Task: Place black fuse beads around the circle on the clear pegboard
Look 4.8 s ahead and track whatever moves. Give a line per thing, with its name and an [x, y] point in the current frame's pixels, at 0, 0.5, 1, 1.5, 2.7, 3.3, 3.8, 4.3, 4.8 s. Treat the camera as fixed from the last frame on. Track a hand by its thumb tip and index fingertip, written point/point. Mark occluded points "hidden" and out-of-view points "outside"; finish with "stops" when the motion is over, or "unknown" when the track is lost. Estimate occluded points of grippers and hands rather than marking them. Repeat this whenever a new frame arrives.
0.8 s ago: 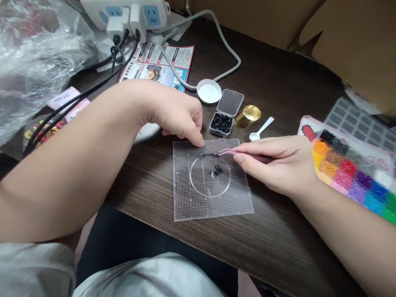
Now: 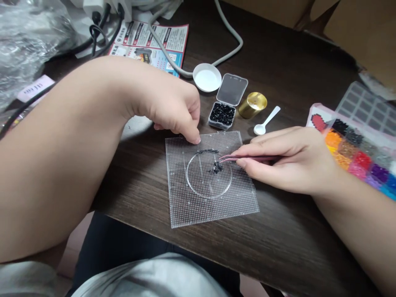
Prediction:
pink tweezers: [238, 158] [236, 159] [235, 160] [238, 151] [236, 160] [235, 160] [236, 149] stops
right hand: [234, 161]/[224, 167] [231, 162]/[221, 169] [232, 162]/[222, 172] [235, 153]/[225, 159] [232, 161]/[220, 168] [232, 163]/[222, 174] [233, 152]/[222, 157] [233, 152]/[221, 156] [233, 152]/[221, 150]

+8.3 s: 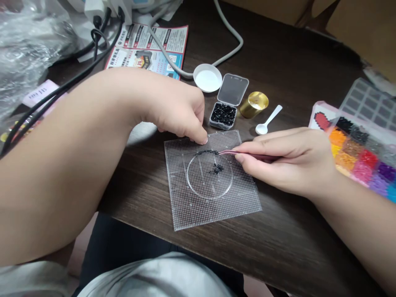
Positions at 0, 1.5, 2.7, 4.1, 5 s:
pink tweezers: [237, 153] [235, 153] [236, 157] [228, 160] [230, 150]
clear square pegboard: [210, 175] [210, 176] [203, 172] stops
right hand: [234, 155]/[221, 158] [233, 155]/[221, 162] [233, 159]/[220, 163] [226, 160]/[212, 170] [228, 151]/[215, 159]

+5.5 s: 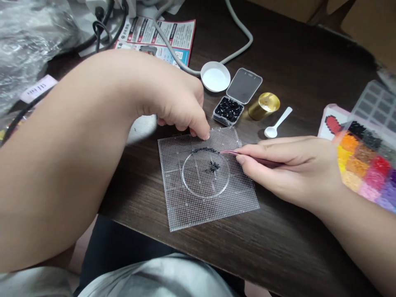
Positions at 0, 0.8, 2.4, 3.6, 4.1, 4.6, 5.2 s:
right hand: [239, 153]/[225, 163] [235, 163]/[222, 171] [239, 163]/[224, 172] [235, 149]/[224, 163] [234, 160]/[220, 165] [233, 163]/[221, 167] [231, 164]/[217, 169]

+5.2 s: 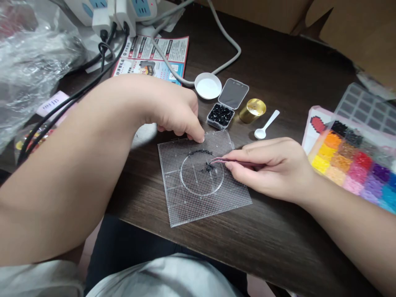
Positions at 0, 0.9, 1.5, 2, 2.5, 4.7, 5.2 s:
pink tweezers: [228, 160] [228, 160] [232, 155] [231, 157] [230, 152] stops
right hand: [224, 164]/[212, 169] [227, 163]/[214, 170] [231, 156]/[218, 165] [230, 158]/[217, 164] [228, 153]/[215, 159] [225, 152]/[214, 157] [227, 152]/[215, 162]

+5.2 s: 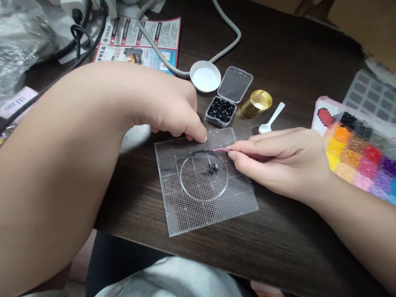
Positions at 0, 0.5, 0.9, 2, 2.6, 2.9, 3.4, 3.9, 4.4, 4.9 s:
pink tweezers: [231, 150] [236, 152] [236, 152] [231, 148] [230, 150] [233, 149] [241, 155] stops
right hand: [229, 152]/[216, 164] [235, 153]/[222, 163] [236, 151]/[222, 162] [232, 150]/[217, 155] [229, 152]/[216, 162] [232, 151]/[219, 159] [239, 156]/[228, 163] [238, 157]/[224, 167] stops

